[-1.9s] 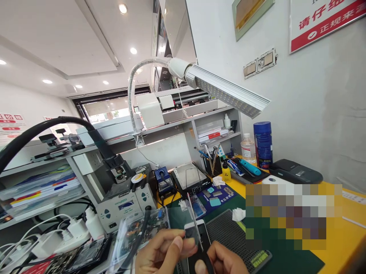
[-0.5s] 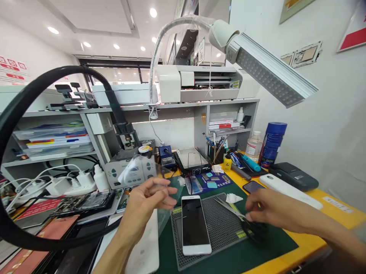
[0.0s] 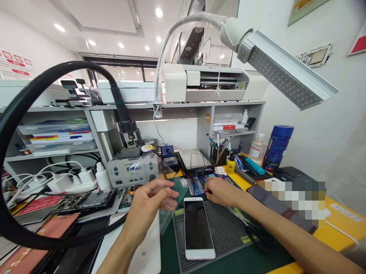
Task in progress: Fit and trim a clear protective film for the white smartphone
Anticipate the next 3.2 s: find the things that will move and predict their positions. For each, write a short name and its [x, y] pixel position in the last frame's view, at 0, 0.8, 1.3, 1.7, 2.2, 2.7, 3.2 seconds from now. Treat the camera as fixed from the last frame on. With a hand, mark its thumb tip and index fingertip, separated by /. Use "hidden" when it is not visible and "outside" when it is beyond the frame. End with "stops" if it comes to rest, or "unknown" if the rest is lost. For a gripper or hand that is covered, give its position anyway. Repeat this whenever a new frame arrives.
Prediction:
clear protective film: [150, 183] [158, 182] [173, 189] [182, 186] [181, 187] [182, 186] [194, 196]
left hand: [171, 187]/[173, 186] [173, 187]/[175, 190] [183, 194]/[180, 192] [188, 200]/[188, 195] [188, 201]/[190, 198] [189, 202]/[190, 198] [198, 209]/[192, 194]
right hand: [204, 194]/[206, 191] [208, 179]/[211, 182] [205, 188]/[208, 190] [200, 203]/[200, 209] [197, 207]/[195, 211] [197, 203]/[197, 208] [196, 204]/[196, 212]

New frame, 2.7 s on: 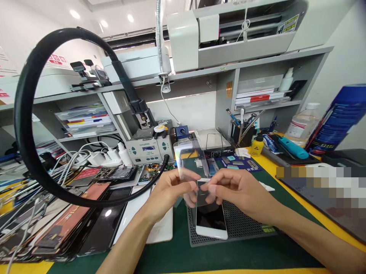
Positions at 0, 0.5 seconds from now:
clear protective film: [192, 167] [206, 179]
left hand: [199, 185]/[201, 180] [209, 193]/[204, 177]

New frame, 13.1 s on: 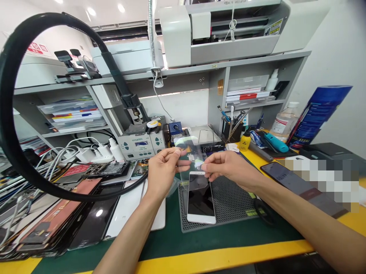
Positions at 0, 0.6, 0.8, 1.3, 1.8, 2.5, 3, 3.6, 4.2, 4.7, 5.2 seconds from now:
left hand: [183, 149]/[182, 151] [181, 147]/[190, 144] [182, 148]/[191, 145] [177, 146]/[185, 143] [175, 146]/[184, 142] [177, 145]/[184, 142] [177, 146]/[184, 142] [175, 145]/[184, 142] [175, 145]/[194, 146] [174, 146]/[195, 144] [172, 145]/[194, 143]

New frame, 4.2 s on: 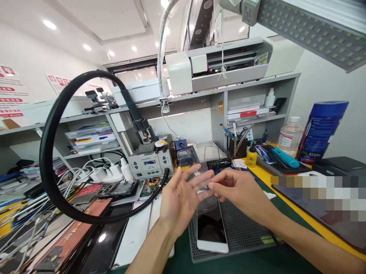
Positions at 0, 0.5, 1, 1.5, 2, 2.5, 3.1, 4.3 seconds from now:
clear protective film: [198, 183] [198, 182] [197, 185] [196, 187] [197, 190] [199, 189] stops

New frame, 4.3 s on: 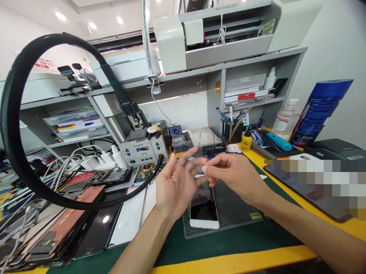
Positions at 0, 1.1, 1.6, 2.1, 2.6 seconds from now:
clear protective film: [193, 172] [199, 160] [175, 151] [173, 152] [178, 152]
left hand: [175, 152]/[198, 149] [202, 169]/[205, 172] [189, 159]/[191, 157] stops
right hand: [202, 168]/[205, 172] [210, 159]/[211, 163] [212, 164]/[206, 163] [204, 173]/[204, 172] [205, 169]/[207, 174]

